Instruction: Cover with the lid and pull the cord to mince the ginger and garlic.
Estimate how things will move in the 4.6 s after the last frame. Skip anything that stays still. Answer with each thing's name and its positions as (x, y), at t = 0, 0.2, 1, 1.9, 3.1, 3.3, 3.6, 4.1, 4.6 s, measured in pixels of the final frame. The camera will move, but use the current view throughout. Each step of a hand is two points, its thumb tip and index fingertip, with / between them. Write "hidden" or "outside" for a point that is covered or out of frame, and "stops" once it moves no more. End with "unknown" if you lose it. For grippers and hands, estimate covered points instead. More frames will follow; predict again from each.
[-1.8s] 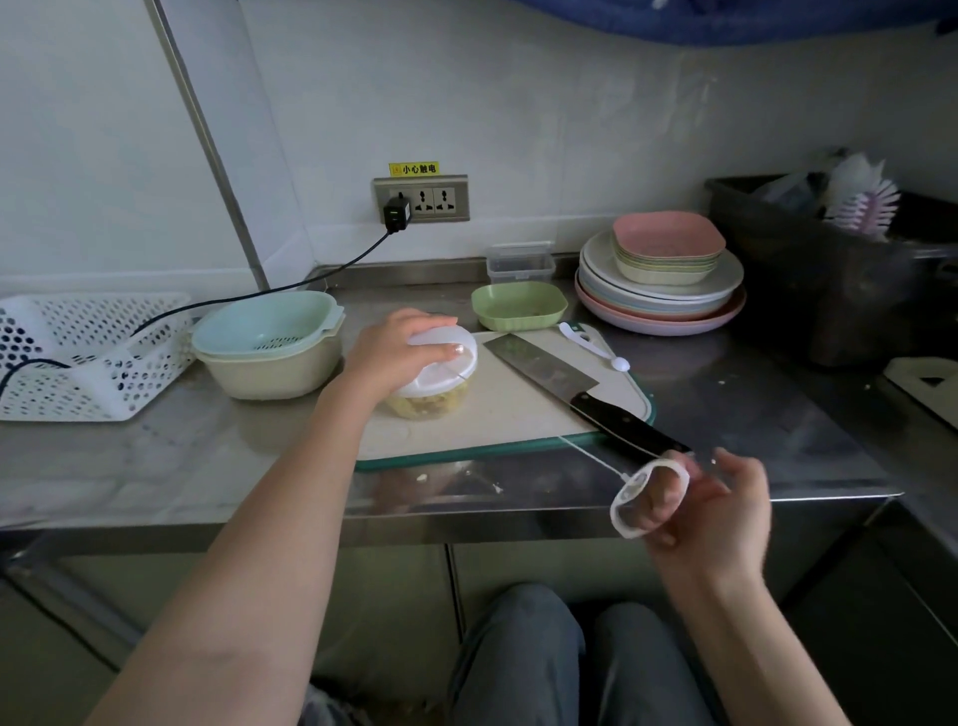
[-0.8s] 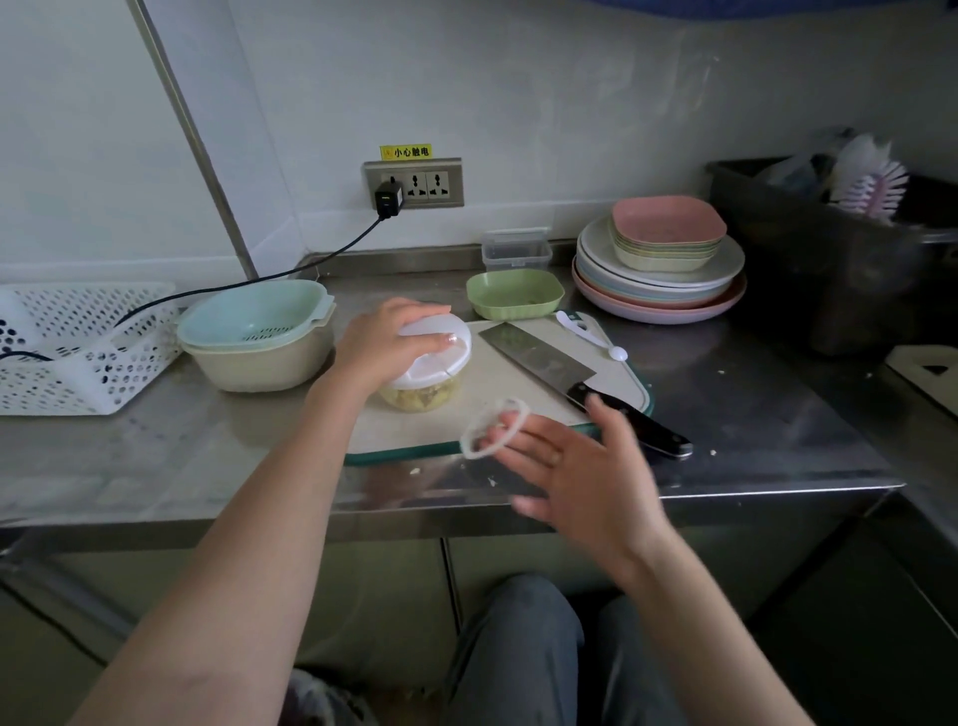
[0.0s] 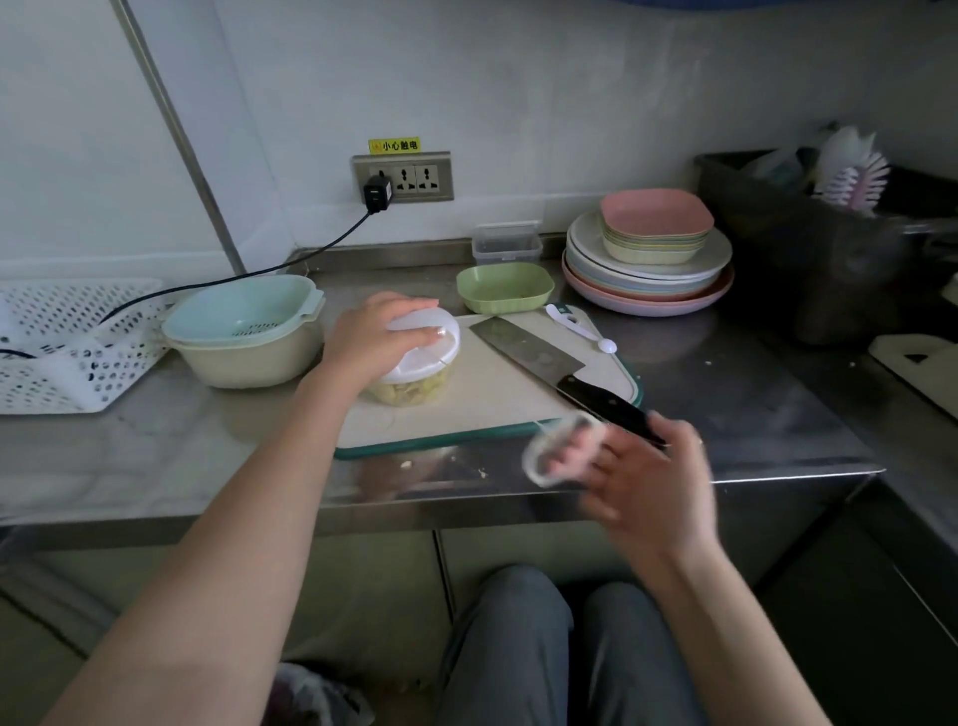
white pull-cord ring handle: (563, 451) (540, 469) (500, 434) (564, 461) (488, 439) (561, 479) (579, 486) (584, 463) (476, 398)
right hand: (629, 415)/(570, 442) (586, 425)/(551, 458) (516, 404)/(501, 448) (597, 381)/(575, 480) (524, 397)/(491, 467) (605, 408)/(554, 487) (618, 400)/(578, 500) (622, 410)/(592, 482) (457, 427)/(467, 434)

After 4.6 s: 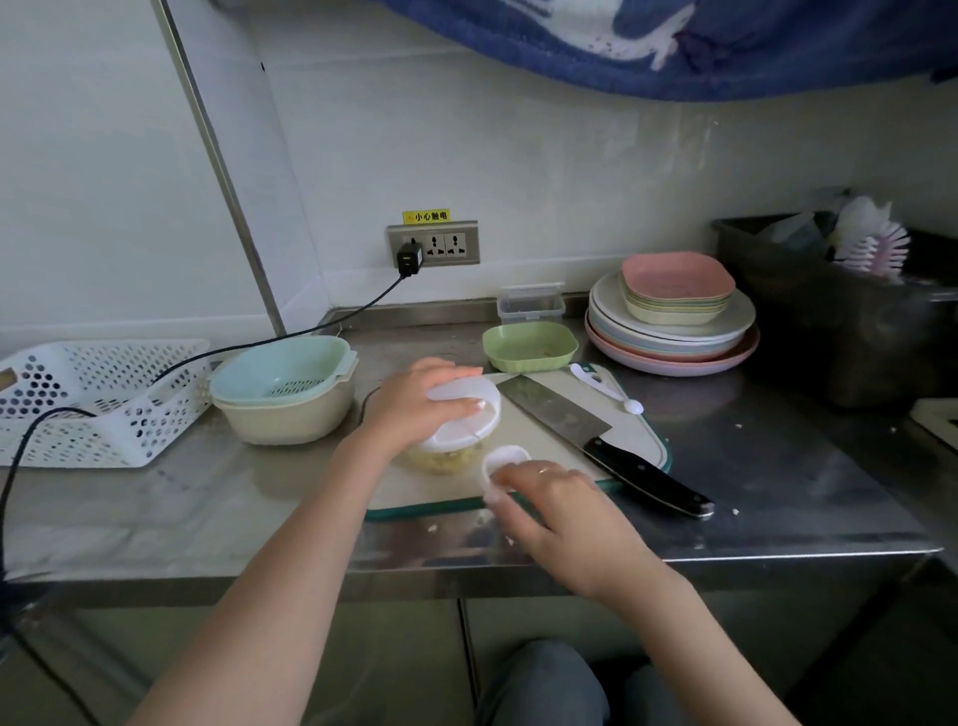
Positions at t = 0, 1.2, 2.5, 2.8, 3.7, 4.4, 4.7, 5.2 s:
clear pull-cord chopper with white lid: (452, 425) (472, 431) (449, 426) (452, 425) stops
white pull-cord ring handle: (506, 464) (544, 460) (509, 441) (561, 420) (493, 460) (553, 419) (637, 413) (511, 442)
left hand: (484, 401)/(481, 367) (501, 410)/(503, 377) (480, 397)/(474, 370) (484, 396)/(477, 367) stops
right hand: (489, 495)/(497, 499) (516, 469)/(550, 489) (570, 381)/(506, 445) (616, 366)/(557, 423) (530, 406)/(500, 451) (588, 369)/(558, 418) (689, 353)/(648, 391) (518, 423)/(522, 454)

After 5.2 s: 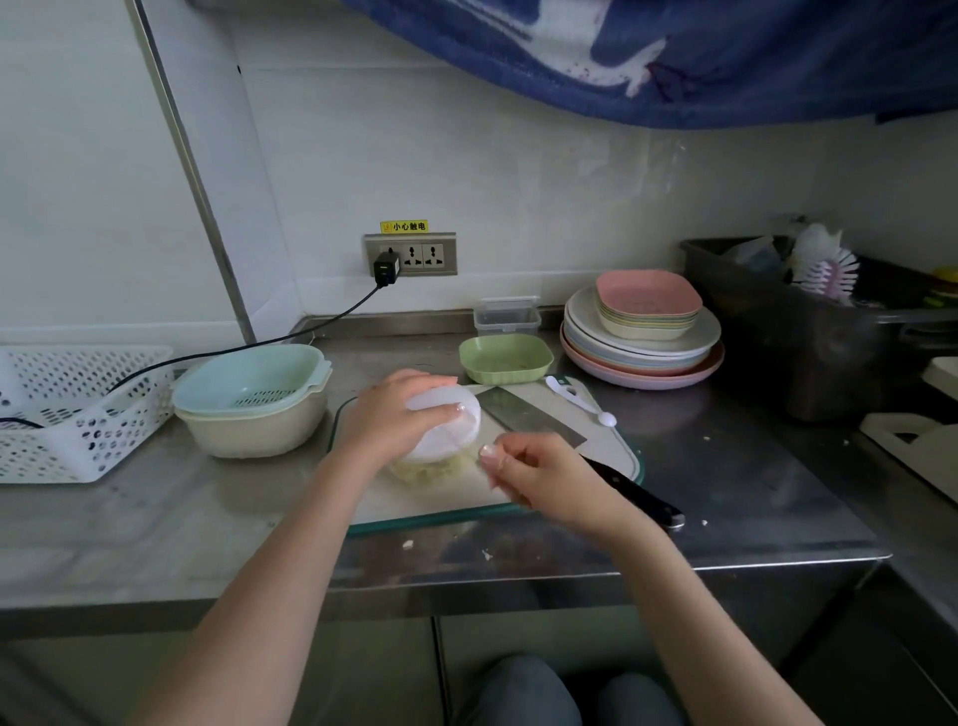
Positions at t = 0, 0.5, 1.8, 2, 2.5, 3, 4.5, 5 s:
clear pull-cord chopper with white lid: (436, 434) (433, 433) (439, 433) (435, 433) (437, 434) (431, 431) (450, 416) (449, 422)
white pull-cord ring handle: (488, 455) (588, 404) (602, 431) hidden hidden hidden hidden hidden
left hand: (462, 404)/(459, 381) (461, 403)/(457, 381) (462, 395)/(462, 380) (458, 396)/(459, 380) (460, 394)/(460, 380) (453, 392)/(451, 374) (464, 403)/(452, 355) (472, 389)/(465, 369)
right hand: (495, 436)/(499, 467) (596, 374)/(587, 396) (594, 419)/(617, 452) (564, 434)/(593, 470) (662, 412)/(663, 442) (568, 457)/(576, 485) (488, 386)/(507, 424) (474, 404)/(505, 435)

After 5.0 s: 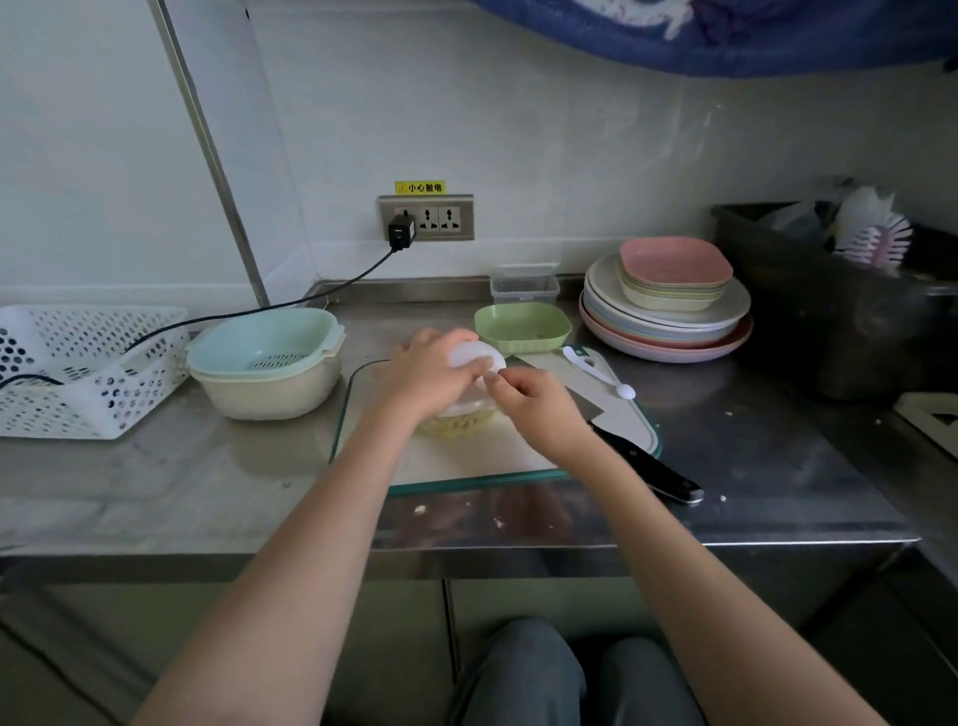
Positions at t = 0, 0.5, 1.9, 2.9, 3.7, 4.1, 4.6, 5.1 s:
clear pull-cord chopper with white lid: (463, 389) (458, 388) (448, 391) (456, 391) (453, 394) (452, 394) (449, 392) (443, 393)
left hand: (487, 356)/(480, 336) (484, 354)/(477, 336) (472, 356)/(462, 337) (477, 356)/(465, 337) (475, 359)/(464, 342) (475, 358)/(462, 343) (472, 358)/(459, 343) (465, 357)/(454, 341)
right hand: (489, 371)/(520, 403) (579, 402)/(603, 436) (553, 395)/(559, 424) (613, 386)/(611, 404) (645, 371)/(643, 394) (662, 390)/(660, 420) (550, 420)/(563, 454) (550, 410)/(568, 451)

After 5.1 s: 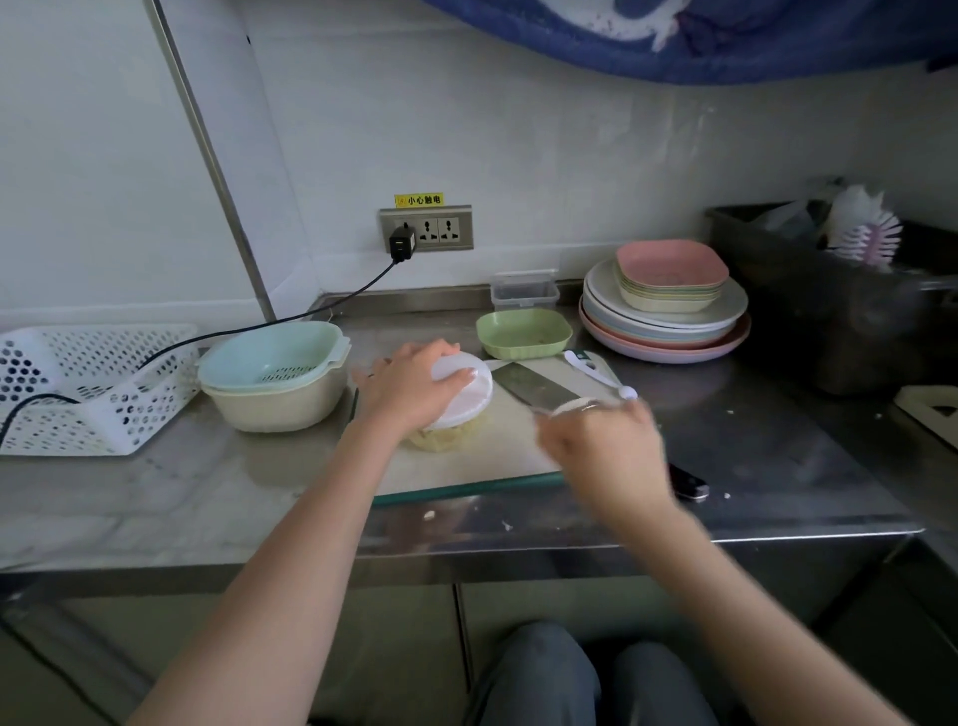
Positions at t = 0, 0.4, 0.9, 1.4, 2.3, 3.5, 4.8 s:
right hand: (554, 414)/(574, 453) (565, 439)/(588, 468) (673, 385)/(675, 418) (542, 420)/(575, 454) (650, 395)/(647, 436) (659, 371)/(668, 422) (567, 419)/(616, 456)

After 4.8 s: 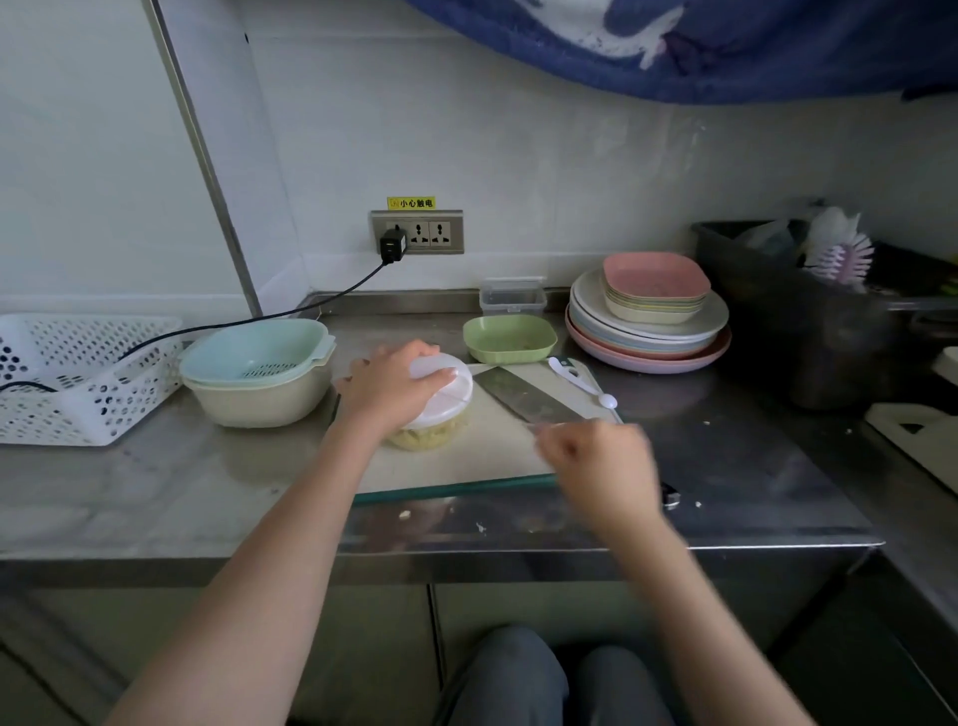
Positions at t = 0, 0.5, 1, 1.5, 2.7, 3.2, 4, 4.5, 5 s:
right hand: (543, 425)/(588, 462) (666, 420)/(684, 471) (614, 422)/(631, 468) (518, 427)/(551, 468) (513, 422)/(541, 468) (637, 427)/(646, 483) (690, 411)/(694, 476) (629, 396)/(628, 456) (492, 418)/(530, 478)

